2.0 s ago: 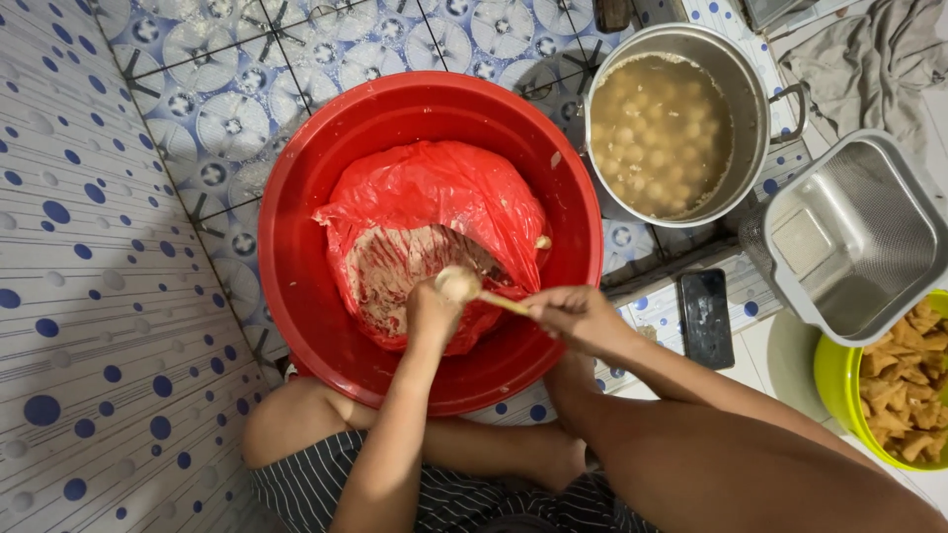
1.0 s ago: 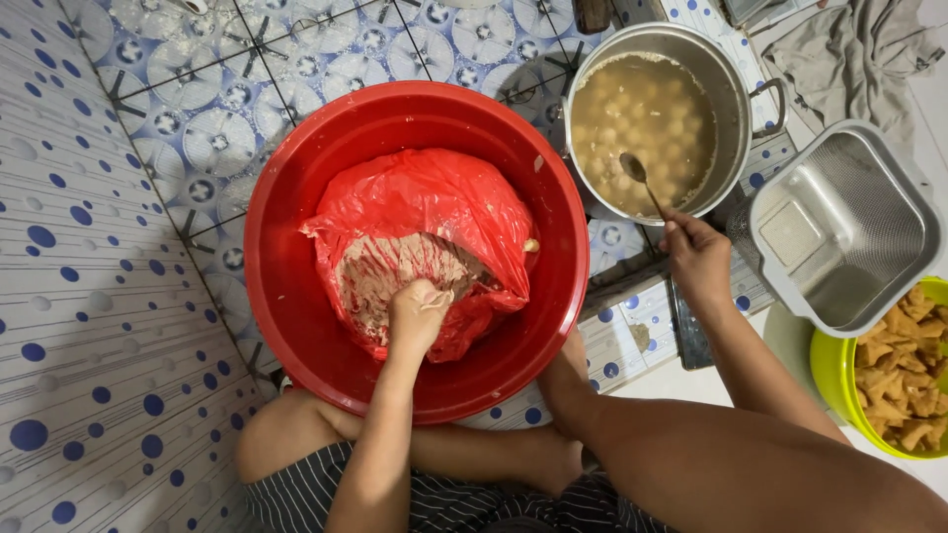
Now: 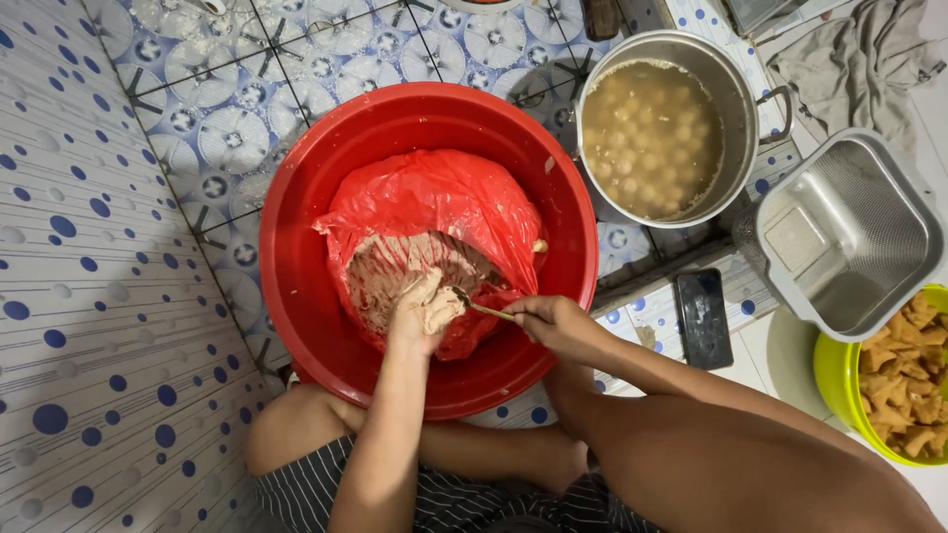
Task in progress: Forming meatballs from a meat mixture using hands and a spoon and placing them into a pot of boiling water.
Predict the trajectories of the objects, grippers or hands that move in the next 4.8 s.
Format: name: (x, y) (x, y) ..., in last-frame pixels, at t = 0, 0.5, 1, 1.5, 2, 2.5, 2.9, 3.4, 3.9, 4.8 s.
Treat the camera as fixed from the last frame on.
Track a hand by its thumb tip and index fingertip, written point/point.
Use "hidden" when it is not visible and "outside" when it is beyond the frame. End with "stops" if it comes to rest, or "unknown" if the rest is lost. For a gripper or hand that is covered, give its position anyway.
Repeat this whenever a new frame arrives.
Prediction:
gold metal spoon: (483, 308) (479, 299) (466, 309) (474, 284) (465, 315) (496, 275) (510, 274) (518, 275) stops
left hand: (432, 265)/(422, 296) (422, 263)/(416, 280) (415, 270)/(406, 279) (397, 262)/(428, 265) (403, 271)/(431, 277) (400, 262)/(407, 269) (449, 284)/(434, 293) (447, 278)/(448, 275) (463, 294)/(449, 301) (464, 295)/(450, 288)
right hand: (518, 321)/(504, 321) (519, 319)/(504, 316) (514, 330)/(496, 320) (534, 311)/(509, 294) (529, 327)/(500, 314) (544, 305)/(524, 286) (555, 304)/(538, 288) (559, 303)/(544, 290) stops

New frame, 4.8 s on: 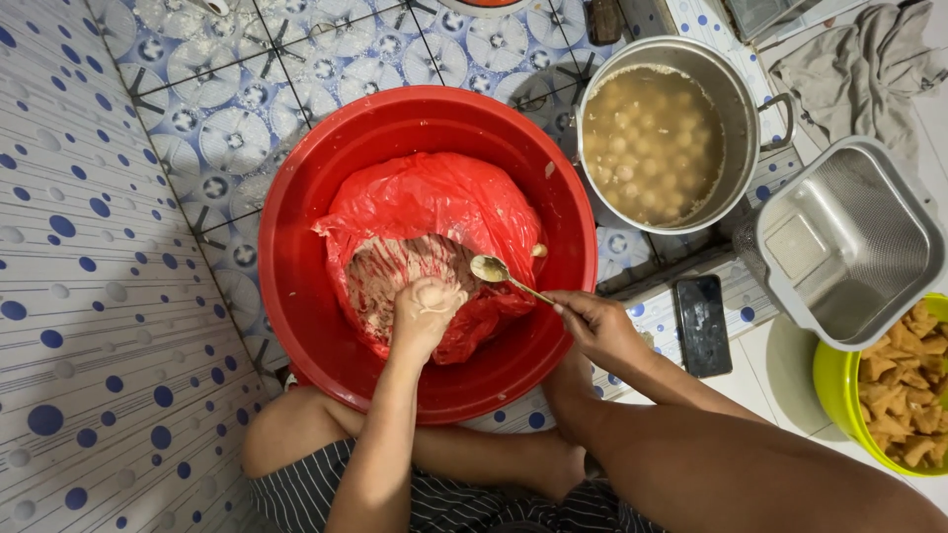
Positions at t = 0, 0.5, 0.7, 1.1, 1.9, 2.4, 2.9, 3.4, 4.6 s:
gold metal spoon: (515, 283) (512, 285) (512, 285) (512, 285) (494, 271) (463, 282) (480, 304) (628, 169) (573, 161)
pale meatball: (431, 296) (428, 296) (427, 296) (424, 297) (430, 294) (430, 292) (452, 298) (602, 138) hidden
left hand: (465, 298)/(451, 290) (477, 305)/(456, 270) (469, 294)/(459, 273) (461, 295)/(449, 301) (468, 297)/(457, 281) (443, 287)/(438, 292) (465, 307)/(455, 298) (446, 309)/(443, 309) (444, 299)/(431, 305)
right hand: (558, 308)/(545, 298) (558, 309)/(542, 298) (558, 310)/(542, 299) (558, 310)/(543, 299) (548, 297)/(530, 284) (520, 308)/(500, 293) (529, 320)/(515, 319) (651, 196)/(641, 211) (606, 204)/(593, 190)

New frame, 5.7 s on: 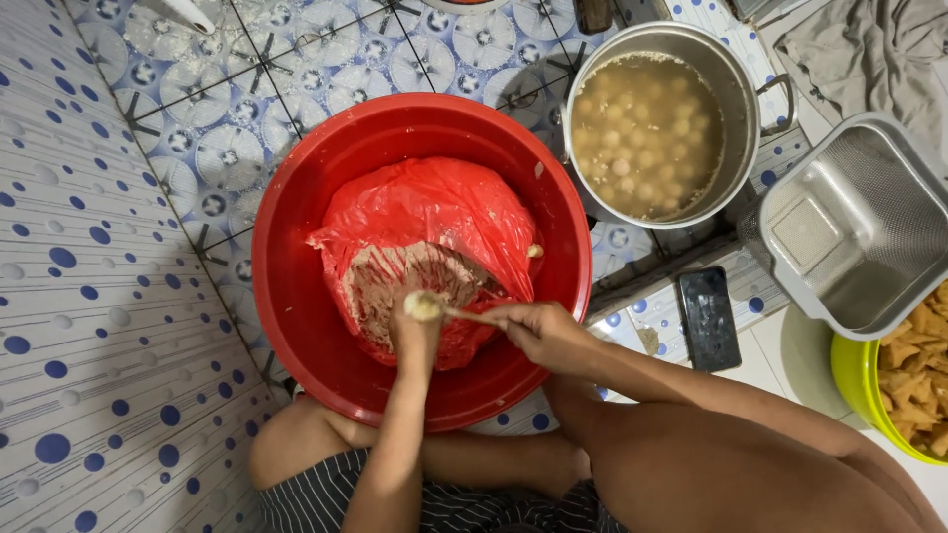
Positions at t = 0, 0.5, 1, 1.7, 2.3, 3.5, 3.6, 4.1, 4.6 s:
gold metal spoon: (453, 312) (455, 308) (469, 294) (456, 300) (469, 276) (465, 311) (457, 318) (473, 314) (500, 269)
left hand: (415, 285)/(413, 296) (441, 296)/(422, 290) (393, 275)/(405, 313) (400, 266)/(417, 278) (368, 278)/(413, 259) (366, 276)/(425, 243) (366, 278)/(422, 242) (422, 284)/(457, 302) (367, 282)/(382, 291)
right hand: (504, 328)/(485, 324) (511, 320)/(488, 319) (517, 317)/(500, 307) (509, 322)/(488, 308) (525, 306)/(503, 285) (510, 328)/(486, 319) (510, 329)/(487, 326) (533, 314)/(507, 309) (561, 292)/(534, 276)

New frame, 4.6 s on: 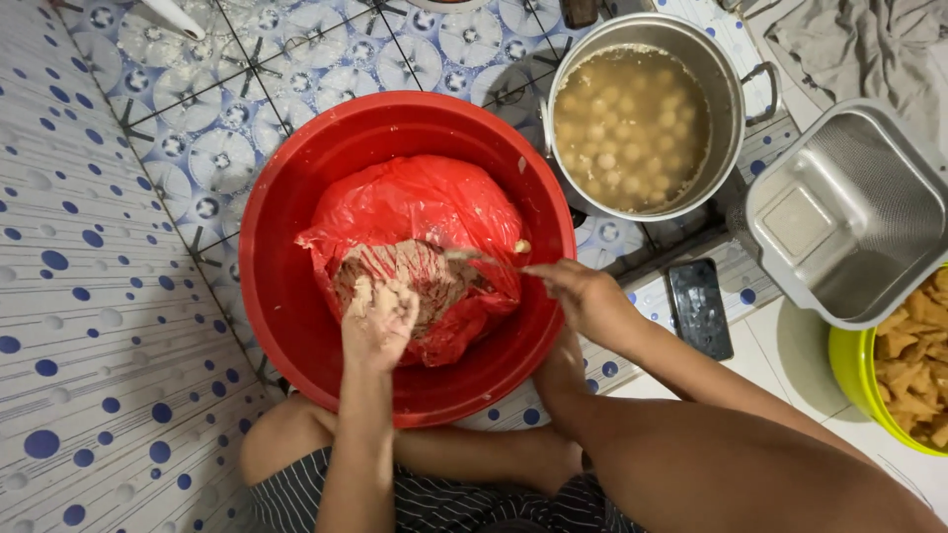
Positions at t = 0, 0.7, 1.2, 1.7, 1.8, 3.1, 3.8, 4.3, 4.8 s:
gold metal spoon: (490, 262) (514, 270) (518, 270) (516, 269) (515, 269) (438, 278) (451, 299) (586, 201) (621, 157)
pale meatball: hidden (403, 292) (407, 296) hidden hidden (412, 297) (417, 297) (556, 179) (602, 160)
left hand: (360, 277)/(375, 286) (442, 291)/(426, 300) (441, 296)/(432, 281) (404, 284)/(397, 301) (415, 286)/(420, 298) (449, 295)/(433, 290) (448, 295)/(436, 294) (444, 295)/(435, 301) (443, 297)/(432, 307)
right hand: (553, 284)/(525, 268) (560, 295)/(545, 284) (563, 295)/(550, 282) (560, 294)/(548, 280) (561, 293)/(550, 279) (504, 299)/(479, 286) (506, 312)/(491, 310) (624, 234)/(615, 222) (652, 188)/(640, 172)

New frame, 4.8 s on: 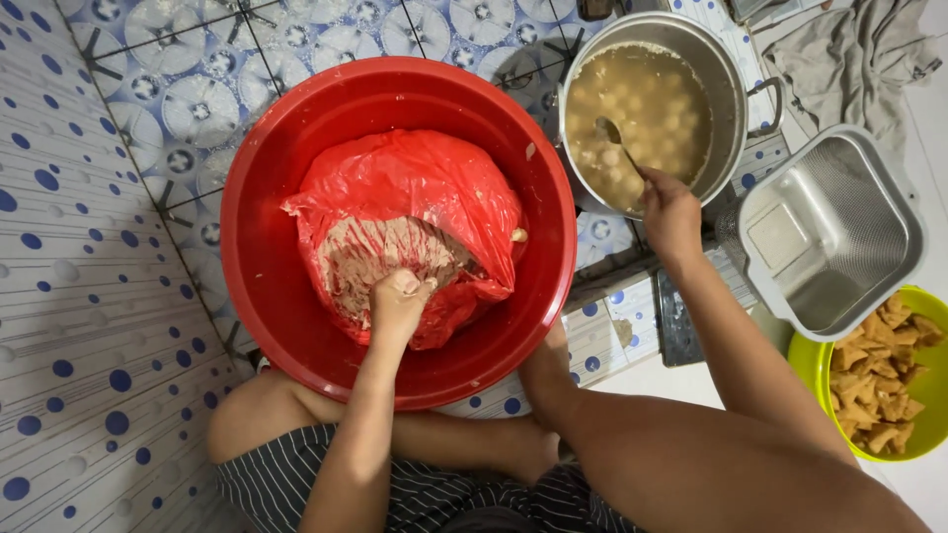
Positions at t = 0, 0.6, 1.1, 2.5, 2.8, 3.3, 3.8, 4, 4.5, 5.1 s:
gold metal spoon: (625, 154) (609, 172) (470, 249) (474, 263) (473, 296) (507, 238) (566, 280) (575, 287) (632, 260) (687, 234)
left hand: (431, 284)/(420, 294) (387, 247)/(427, 257) (338, 254)/(417, 227) (381, 244)/(444, 254) (405, 258)/(454, 283) (360, 249)/(396, 276) (394, 249)/(400, 258) (397, 253)/(391, 249) (381, 249)/(372, 224) (375, 258)/(364, 234)
right hand: (654, 188)/(643, 171) (622, 208)/(611, 184) (523, 285)/(499, 260) (536, 288)/(509, 273) (541, 303)/(507, 297) (584, 280)/(550, 256) (634, 314)/(612, 295) (664, 314)/(639, 295) (717, 300)/(694, 294) (690, 273)/(693, 273)

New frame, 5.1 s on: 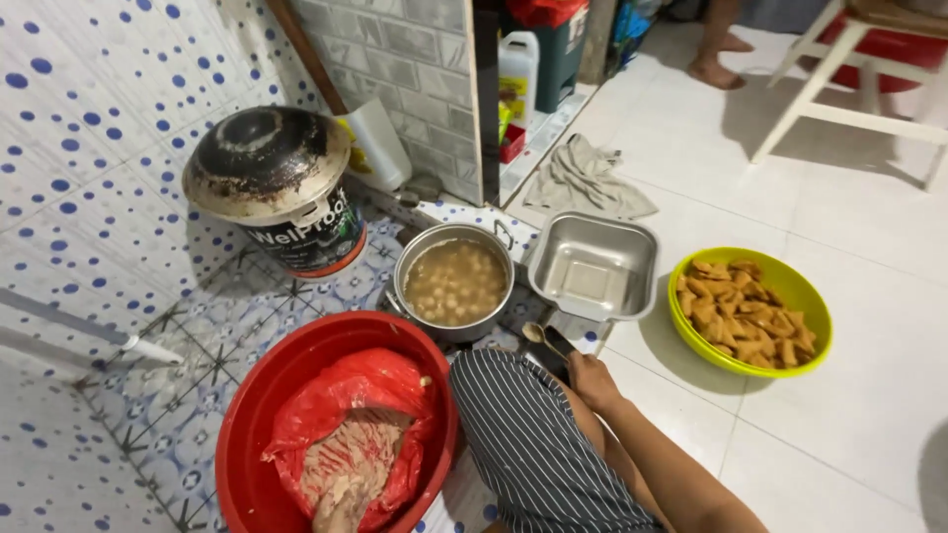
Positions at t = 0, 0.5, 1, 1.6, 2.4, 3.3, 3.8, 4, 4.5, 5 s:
gold metal spoon: (547, 343) (553, 361) (425, 421) (416, 465) (406, 506) (393, 532) (383, 515) outside outside (416, 521)
left hand: (353, 482)/(343, 469) (334, 504)/(340, 487) (338, 497)/(344, 491) (328, 501)/(354, 499) (345, 498)/(365, 472) outside/(331, 478) outside/(348, 467) outside/(331, 472) outside/(306, 484) outside/(301, 480)
right hand: (566, 366)/(572, 366) (577, 388)/(579, 377) (474, 438)/(462, 430) (458, 470)/(444, 467) (467, 497)/(438, 488) outside/(422, 527) (437, 517)/(409, 510) outside/(422, 532) outside (462, 515)/(444, 519)

